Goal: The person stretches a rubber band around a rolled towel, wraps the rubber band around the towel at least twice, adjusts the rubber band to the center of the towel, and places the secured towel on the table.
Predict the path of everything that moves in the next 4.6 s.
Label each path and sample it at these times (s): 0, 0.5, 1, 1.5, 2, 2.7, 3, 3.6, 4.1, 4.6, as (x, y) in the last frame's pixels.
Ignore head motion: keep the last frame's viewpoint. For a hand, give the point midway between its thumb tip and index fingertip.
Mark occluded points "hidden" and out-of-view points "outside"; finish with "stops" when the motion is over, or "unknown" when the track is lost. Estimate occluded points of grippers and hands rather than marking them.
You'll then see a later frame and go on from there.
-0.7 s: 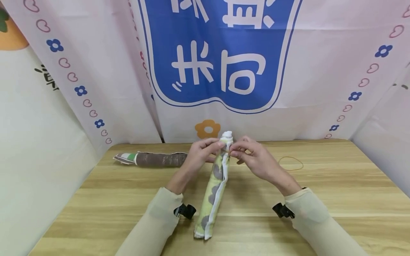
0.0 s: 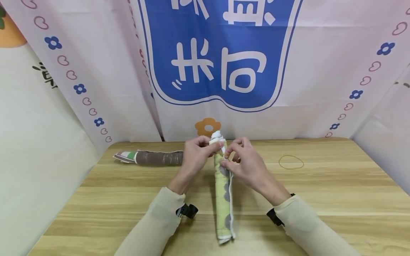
yellow and grey rolled towel: (223, 188) (235, 184) (235, 181) (235, 172) (235, 175) (243, 190) (241, 192) (236, 192) (236, 183) (238, 173)
orange rubber band: (222, 154) (222, 154) (223, 154) (223, 155) (221, 155) (226, 161) (226, 162) (224, 160) (223, 157) (228, 151)
right hand: (218, 161) (217, 160) (220, 158) (222, 155) (221, 155) (229, 168) (228, 171) (224, 167) (217, 163) (224, 156)

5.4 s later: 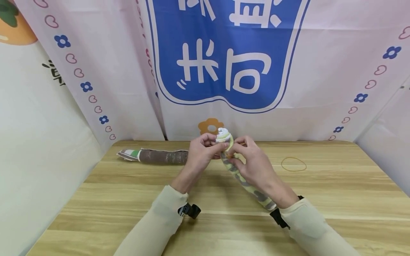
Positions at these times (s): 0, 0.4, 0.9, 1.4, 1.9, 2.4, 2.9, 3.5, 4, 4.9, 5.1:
yellow and grey rolled towel: (238, 174) (238, 174) (238, 171) (235, 177) (234, 170) (228, 175) (232, 174) (227, 178) (233, 174) (234, 174) (237, 172)

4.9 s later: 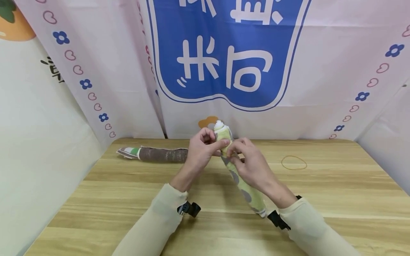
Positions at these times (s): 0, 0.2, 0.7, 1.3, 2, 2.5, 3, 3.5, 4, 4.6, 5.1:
yellow and grey rolled towel: (234, 173) (237, 171) (235, 174) (235, 169) (237, 167) (235, 170) (236, 166) (234, 166) (227, 171) (227, 167) (225, 171)

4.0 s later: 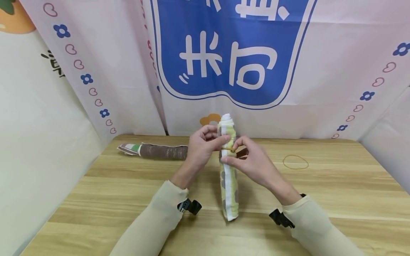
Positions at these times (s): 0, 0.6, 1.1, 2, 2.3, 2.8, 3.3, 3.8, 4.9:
yellow and grey rolled towel: (229, 169) (229, 165) (226, 169) (229, 168) (230, 165) (232, 165) (232, 160) (230, 164) (229, 170)

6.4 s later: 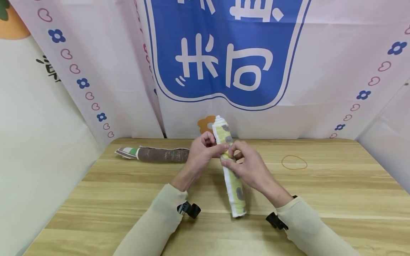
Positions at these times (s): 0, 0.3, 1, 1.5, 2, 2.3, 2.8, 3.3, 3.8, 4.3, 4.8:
yellow and grey rolled towel: (229, 169) (231, 166) (229, 167) (225, 168) (228, 163) (226, 162) (225, 162) (223, 164) (225, 160) (225, 163) (228, 160)

